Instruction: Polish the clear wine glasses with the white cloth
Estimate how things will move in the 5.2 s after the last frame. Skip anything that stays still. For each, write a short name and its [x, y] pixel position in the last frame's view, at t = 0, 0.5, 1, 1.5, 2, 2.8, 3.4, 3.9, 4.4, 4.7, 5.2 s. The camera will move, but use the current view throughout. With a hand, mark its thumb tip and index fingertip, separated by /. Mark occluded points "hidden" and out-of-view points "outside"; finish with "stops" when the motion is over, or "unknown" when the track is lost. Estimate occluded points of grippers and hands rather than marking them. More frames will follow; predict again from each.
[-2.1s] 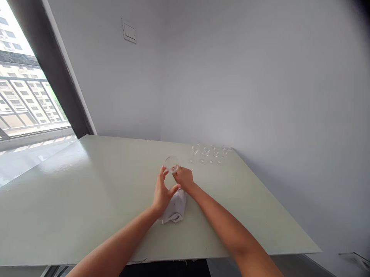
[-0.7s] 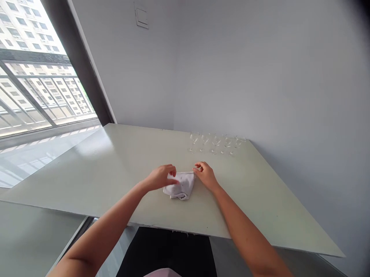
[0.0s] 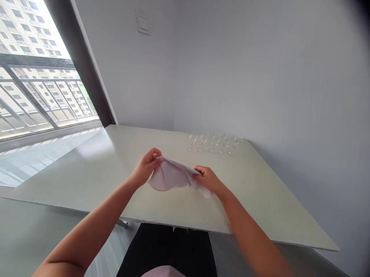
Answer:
white cloth: [175, 176] [178, 190] [177, 191] [173, 187] [168, 188] [172, 186] [172, 159] [150, 142] [98, 153] [76, 165] [101, 187]
left hand: [162, 158]/[162, 159] [158, 185]/[161, 183] [161, 187]/[162, 192] [160, 163]/[160, 168] [151, 172]/[154, 174] [181, 196]/[181, 191] [179, 166]/[179, 155] [157, 144]/[154, 139] [112, 151]/[106, 147] [91, 163]/[84, 158] [111, 192]/[110, 178]
right hand: [195, 176]/[191, 176] [198, 183]/[195, 178] [198, 190]/[195, 189] [199, 174]/[197, 174] [189, 196]/[185, 198] [191, 183]/[191, 189] [202, 169]/[200, 176] [200, 172]/[199, 179] [200, 172]/[199, 179] [204, 171]/[203, 177] [203, 171]/[202, 177]

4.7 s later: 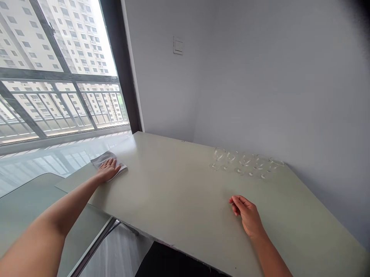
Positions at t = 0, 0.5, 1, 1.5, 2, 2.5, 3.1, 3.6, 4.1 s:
white cloth: [109, 165] [126, 190] [198, 199] [231, 195] [324, 224] [208, 196] [199, 207] [199, 201] [199, 201]
clear wine glass: [217, 158] [217, 158] [217, 158] [217, 158] [217, 158] [217, 158] [216, 157] [176, 147] [153, 144]
left hand: [121, 166]/[116, 160] [135, 198]/[135, 184] [200, 202]/[202, 191] [197, 188]/[197, 185] [200, 189]/[200, 186] [206, 182]/[204, 176] [220, 162]/[215, 156] [179, 151]/[179, 150] [154, 150]/[150, 146]
right hand: [233, 196]/[231, 202] [234, 197]/[231, 202] [215, 198]/[210, 193] [224, 206]/[223, 190] [298, 218]/[312, 216] [199, 208]/[201, 193] [196, 212]/[198, 208] [199, 208]/[201, 206] [199, 206]/[200, 205]

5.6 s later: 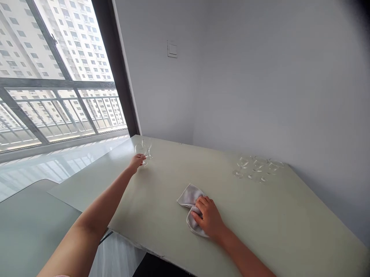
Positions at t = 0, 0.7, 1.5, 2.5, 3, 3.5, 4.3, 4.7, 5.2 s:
white cloth: [194, 208] [194, 208] [194, 208] [209, 213] [210, 212] [216, 216] stops
clear wine glass: [241, 166] [241, 166] [244, 165] [139, 162] [134, 161] stops
clear wine glass: [254, 168] [254, 168] [254, 168] [254, 168] [254, 168] [254, 168] [222, 168] [178, 183] [131, 174]
left hand: [148, 158]/[145, 156] [156, 165]/[154, 160] [249, 171]/[243, 166] [146, 164]/[144, 163] [141, 165]/[139, 163] [135, 175]/[131, 169] [131, 176]/[129, 170] [184, 196]/[182, 182] [137, 173]/[134, 166]
right hand: [194, 211]/[196, 212] [194, 214]/[198, 213] [207, 203]/[207, 201] [205, 202]/[203, 199] [204, 202]/[203, 199] [243, 179]/[242, 176] [215, 173]/[216, 167] [179, 195]/[178, 180] [232, 194]/[232, 186]

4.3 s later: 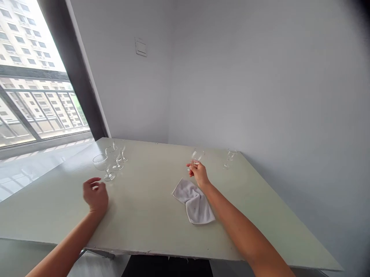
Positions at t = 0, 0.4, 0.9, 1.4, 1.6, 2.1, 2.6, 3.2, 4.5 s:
white cloth: [194, 202] [194, 202] [194, 202] [194, 202] [194, 202] [194, 202] [194, 202] [194, 202] [193, 161]
clear wine glass: [195, 161] [159, 180] [103, 181] [98, 180] stops
clear wine glass: [230, 158] [230, 158] [230, 158] [230, 158] [230, 158] [224, 159] [167, 181] [92, 202] [84, 196]
left hand: [104, 184]/[100, 179] [164, 191]/[162, 180] [111, 179]/[106, 173] unknown
right hand: [191, 167]/[191, 161] [160, 192]/[158, 178] [205, 181]/[204, 175] [234, 174]/[235, 174] [232, 168]/[235, 164] [217, 164]/[218, 162] [164, 191]/[165, 173] [178, 203]/[173, 192] [187, 164]/[187, 159]

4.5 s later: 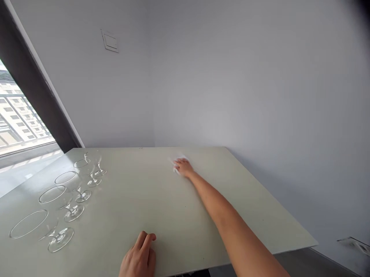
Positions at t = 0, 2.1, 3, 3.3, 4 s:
white cloth: [181, 163] [172, 200] [180, 191] [191, 189] [175, 202]
clear wine glass: [95, 162] [95, 162] [139, 165] [159, 172] [170, 188]
right hand: [175, 167]/[175, 162] [161, 203]/[158, 195] [178, 181]/[177, 180] [197, 173]/[192, 175] [171, 191]/[169, 191]

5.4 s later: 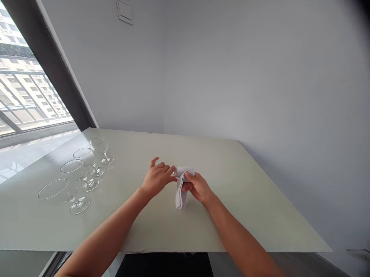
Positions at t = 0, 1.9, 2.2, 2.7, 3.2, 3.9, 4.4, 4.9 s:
white cloth: [183, 185] [191, 169] [182, 168] [173, 186] [184, 175] [172, 191] stops
clear wine glass: [180, 175] [187, 175] [179, 170] [175, 169] [163, 169] [150, 163] [217, 149] [236, 150]
left hand: [177, 178]/[176, 172] [181, 183]/[184, 176] [173, 174]/[175, 166] [176, 173]/[178, 165] [169, 166]/[162, 161] [157, 160]/[148, 151] [170, 170]/[167, 163] [163, 169]/[164, 164]
right hand: [187, 173]/[181, 176] [198, 165]/[195, 168] [187, 170]/[184, 169] [178, 178]/[175, 178] [181, 181]/[176, 176] [164, 170]/[166, 167] [209, 154]/[208, 157] [228, 155]/[230, 157]

